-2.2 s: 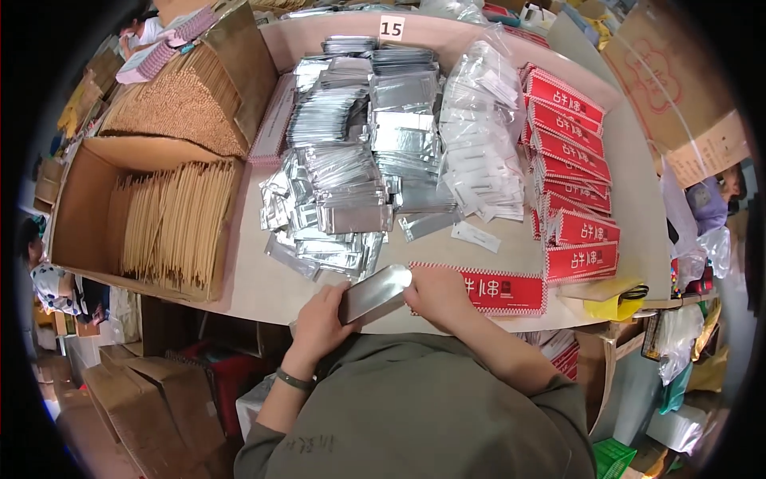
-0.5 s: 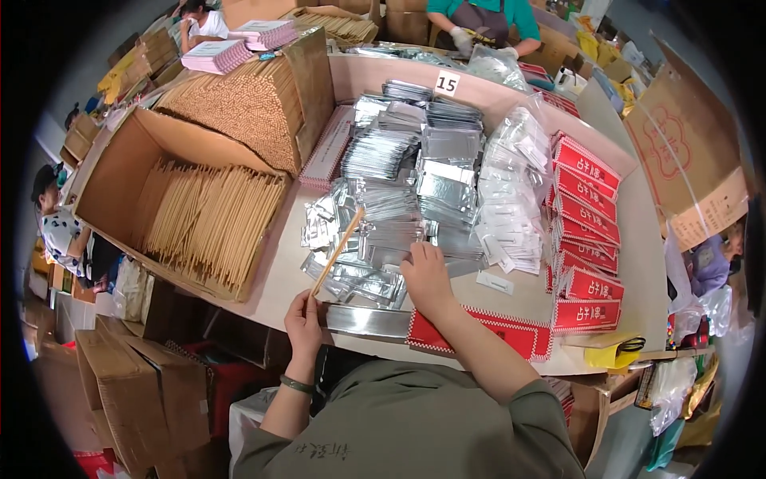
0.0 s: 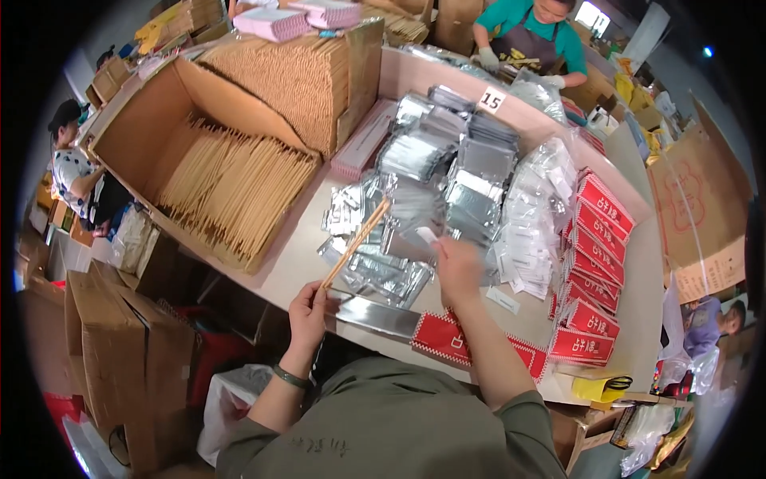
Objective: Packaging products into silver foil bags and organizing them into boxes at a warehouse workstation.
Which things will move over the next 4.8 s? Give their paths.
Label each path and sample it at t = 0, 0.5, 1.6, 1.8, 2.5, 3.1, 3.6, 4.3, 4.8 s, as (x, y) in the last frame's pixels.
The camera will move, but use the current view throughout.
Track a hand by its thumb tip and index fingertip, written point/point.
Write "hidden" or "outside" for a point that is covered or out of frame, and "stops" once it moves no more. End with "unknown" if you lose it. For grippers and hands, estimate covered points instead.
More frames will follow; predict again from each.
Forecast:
metal scoop: (379, 317) (379, 317) (409, 305) (466, 357) (399, 328) (390, 316) stops
red paper sleeve: (472, 344) (473, 343) (595, 319) stops
wooden chopsticks: (356, 244) (370, 306) hidden hidden hidden hidden hidden hidden hidden
wooden chopsticks: hidden hidden hidden hidden hidden hidden hidden (243, 192) (391, 315)
silver foil packet with white sachet: (449, 248) (379, 318) hidden hidden hidden hidden hidden hidden hidden
silver foil packet with white sachet: hidden hidden hidden hidden hidden hidden (459, 272) (382, 308) (386, 321)
left hand: (321, 288)/(326, 283) (319, 300)/(320, 303) (392, 338)/(377, 317) (432, 371)/(443, 342) (372, 344)/(381, 305) (246, 216)/(243, 210) (251, 216)/(250, 219) (240, 210)/(239, 209) (354, 311)/(354, 305)
right hand: (435, 248)/(439, 242) (406, 333)/(416, 311) (508, 313)/(519, 298) (458, 334)/(456, 320) (430, 326)/(436, 332) (500, 303)/(501, 302) (464, 290)/(468, 286) (387, 311)/(385, 299) (412, 348)/(422, 328)

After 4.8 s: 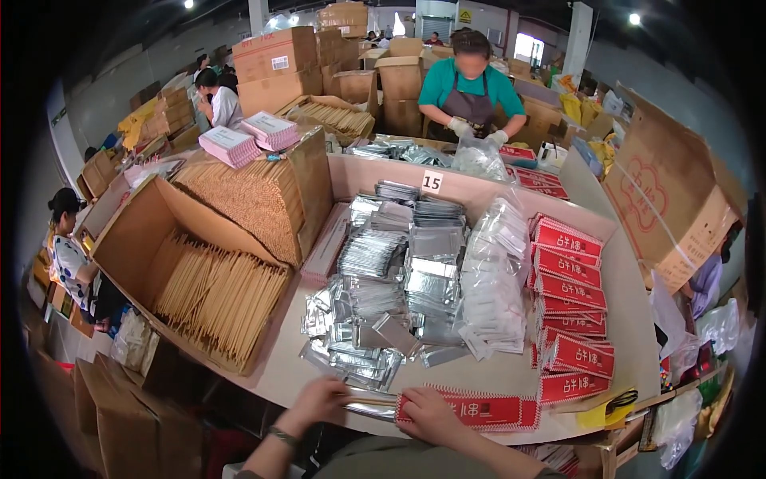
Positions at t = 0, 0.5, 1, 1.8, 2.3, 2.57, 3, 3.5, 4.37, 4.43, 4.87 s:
metal scoop: (372, 407) (355, 387) (388, 379) (390, 400) (379, 400) (379, 400) (379, 400) (379, 400) (379, 400) (379, 400) (384, 396)
red paper sleeve: (463, 410) (470, 411) (576, 356) stops
wooden chopsticks: hidden hidden hidden hidden hidden hidden hidden (388, 370) (398, 394) (395, 396) hidden
silver foil packet with white sachet: hidden hidden hidden hidden hidden hidden (390, 340) (379, 403) (392, 404) (389, 400) hidden
left hand: (343, 402)/(342, 397) (400, 412)/(394, 393) (374, 413)/(362, 397) (366, 425)/(359, 393) (304, 350)/(297, 328) (233, 326)/(231, 329) (237, 329)/(234, 326) (354, 397)/(354, 393) (381, 394)/(374, 387) (369, 390)/(364, 385) (382, 410)/(380, 381)
right hand: (400, 426)/(406, 407) (404, 417)/(403, 402) (497, 371)/(509, 366) (418, 401)/(427, 405) (463, 347)/(469, 344) (477, 354)/(475, 351) (406, 353)/(407, 350) (394, 410)/(397, 398) (413, 421)/(419, 401) (413, 421)/(419, 401) (411, 413)/(405, 398)

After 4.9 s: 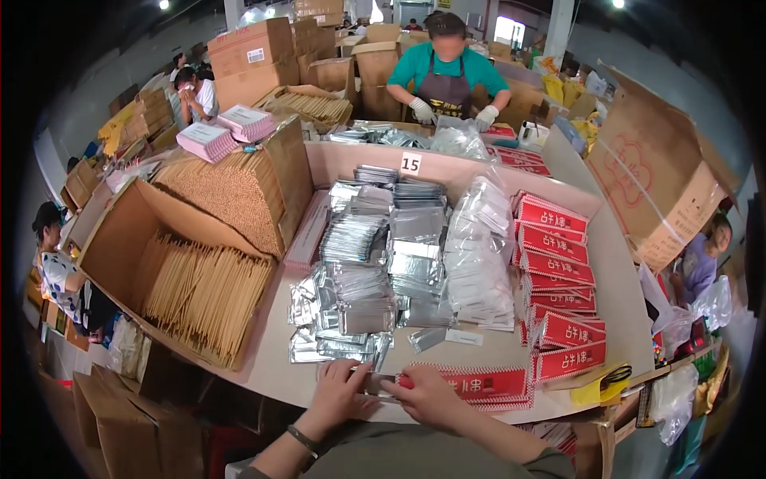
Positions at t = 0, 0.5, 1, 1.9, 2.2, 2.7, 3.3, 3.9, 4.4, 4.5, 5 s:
metal scoop: (373, 383) (455, 414) (383, 380) (359, 382) (359, 382) (359, 382) (359, 382) (359, 382) (369, 387) (369, 394) (439, 410)
red paper sleeve: (467, 386) (569, 333) (569, 333) (569, 333) (569, 333) (569, 333) (569, 333) hidden hidden hidden hidden
red paper sleeve: hidden (473, 386) (474, 382) (462, 391) (462, 391) (462, 391) (462, 391) (457, 388) (476, 386) (467, 387) (575, 344)
wooden chopsticks: hidden hidden hidden hidden hidden (288, 341) (310, 339) (383, 383) hidden hidden hidden
silver foil packet with white sachet: hidden hidden hidden (369, 318) (376, 314) (381, 315) (361, 361) (379, 387) hidden hidden hidden
left hand: (374, 398)/(369, 368) (421, 430)/(433, 402) (362, 404)/(353, 378) (239, 320)/(234, 316) (237, 325)/(234, 321) (234, 327)/(231, 323) (289, 362)/(290, 358) (367, 382)/(363, 378) (383, 396)/(380, 363) (366, 402)/(364, 386) (410, 431)/(419, 402)
right hand: (403, 399)/(396, 384) (423, 385)/(427, 374) (411, 377)/(422, 381) (382, 338)/(384, 330) (383, 338)/(382, 334) (389, 338)/(392, 334) (376, 366)/(375, 358) (399, 404)/(403, 383) (412, 404)/(407, 393) (408, 410)/(411, 402) (418, 396)/(419, 379)

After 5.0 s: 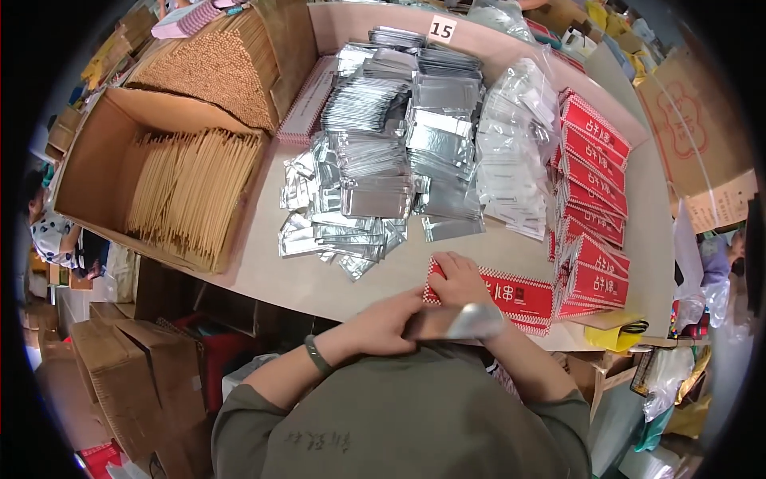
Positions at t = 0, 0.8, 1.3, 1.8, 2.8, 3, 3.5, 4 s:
metal scoop: (455, 322) (368, 279) (351, 286) stops
red paper sleeve: (491, 291) (464, 306) (464, 306) (464, 306) (464, 306) (464, 306) (460, 323) (456, 321)
wooden chopsticks: hidden hidden hidden hidden (200, 180) (270, 218) (354, 275) (386, 293)
silver foil packet with white sachet: hidden hidden hidden (385, 192) (392, 196) (390, 212) (362, 294) hidden
left hand: (418, 342)/(431, 308) (388, 293)/(383, 253) (241, 227)/(239, 222) (273, 238)/(275, 239) (213, 213)/(210, 211) (269, 243)/(268, 237) (314, 275)/(307, 277) (375, 291)/(367, 281)
right hand: (429, 299)/(433, 279) (469, 234)/(474, 226) (446, 234)/(445, 228) (394, 218)/(393, 209) (411, 214)/(410, 211) (408, 224)/(405, 203) (401, 323)/(410, 300) (398, 320)/(408, 300)

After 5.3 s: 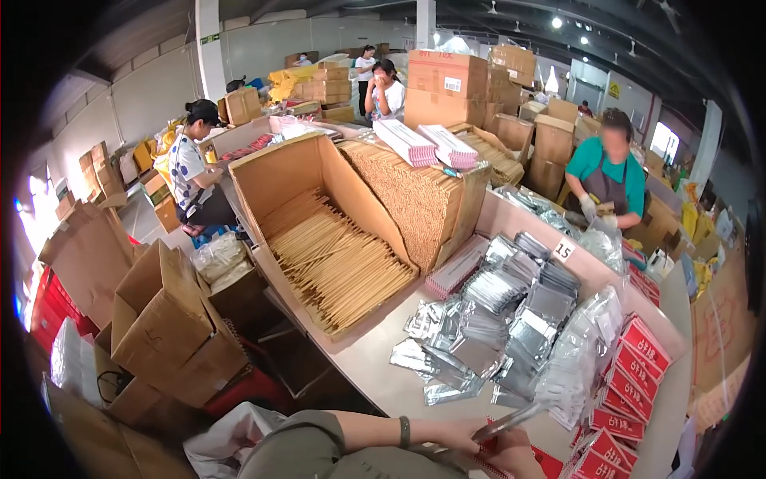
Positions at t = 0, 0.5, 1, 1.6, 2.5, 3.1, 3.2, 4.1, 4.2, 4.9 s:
metal scoop: (507, 423) (488, 415) (443, 419) (435, 419) stops
red paper sleeve: (523, 456) (516, 463) (515, 456) (502, 458) (502, 458) (502, 458) (502, 458) (506, 459) (508, 458) (501, 455)
wooden chopsticks: hidden hidden hidden hidden hidden (456, 363) (450, 353) (465, 386) (468, 411) (446, 410)
silver foil packet with white sachet: hidden hidden hidden hidden (492, 364) (480, 366) (478, 361) (443, 417) stops
left hand: (476, 452)/(492, 436) (452, 440)/(455, 425) (406, 431)/(423, 403) (438, 403)/(450, 371) (350, 314)/(348, 310) (411, 386)/(418, 379) (405, 382)/(414, 373) (424, 385)/(421, 388) (431, 395)/(425, 396) (427, 393)/(424, 385)
right hand: (475, 455)/(490, 434) (463, 450)/(484, 444) (467, 431)/(470, 436) (547, 412)/(550, 397) (484, 385)/(489, 384) (463, 396)/(467, 393) (464, 394)/(466, 390) (465, 451)/(480, 440) (466, 454)/(481, 447) (456, 443)/(471, 435)

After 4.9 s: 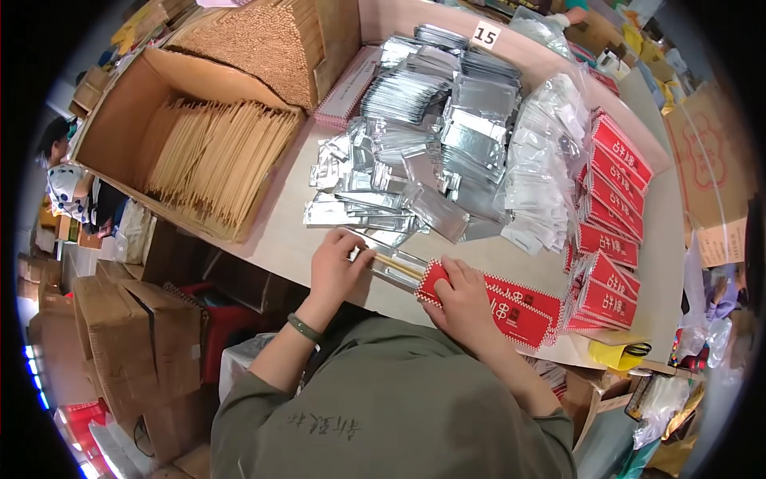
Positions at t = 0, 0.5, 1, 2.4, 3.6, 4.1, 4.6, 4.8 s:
metal scoop: (393, 268) (390, 277) (497, 315) (374, 276) (374, 276) (374, 276) (411, 278) (426, 264)
red paper sleeve: (486, 304) (491, 292) (492, 282) hidden hidden hidden hidden hidden
red paper sleeve: hidden hidden hidden (495, 301) (492, 299) (496, 302) (518, 289) hidden
wooden chopsticks: hidden hidden hidden hidden (368, 275) (410, 272) hidden hidden
silver foil packet with white sachet: hidden hidden hidden hidden (379, 278) (409, 278) hidden hidden
left hand: (370, 254)/(363, 246) (395, 281)/(393, 254) (463, 334)/(460, 315) (256, 196)/(257, 194) (335, 272)/(331, 271) (399, 268)/(394, 262) (387, 280)/(384, 259) (414, 294)/(405, 275)
right hand: (428, 305)/(441, 289) (436, 301)/(437, 287) (454, 292)/(463, 281) (511, 243)/(509, 238) (426, 307)/(434, 282) (425, 302)/(431, 287) (462, 290)/(464, 283) (516, 283)/(526, 258)

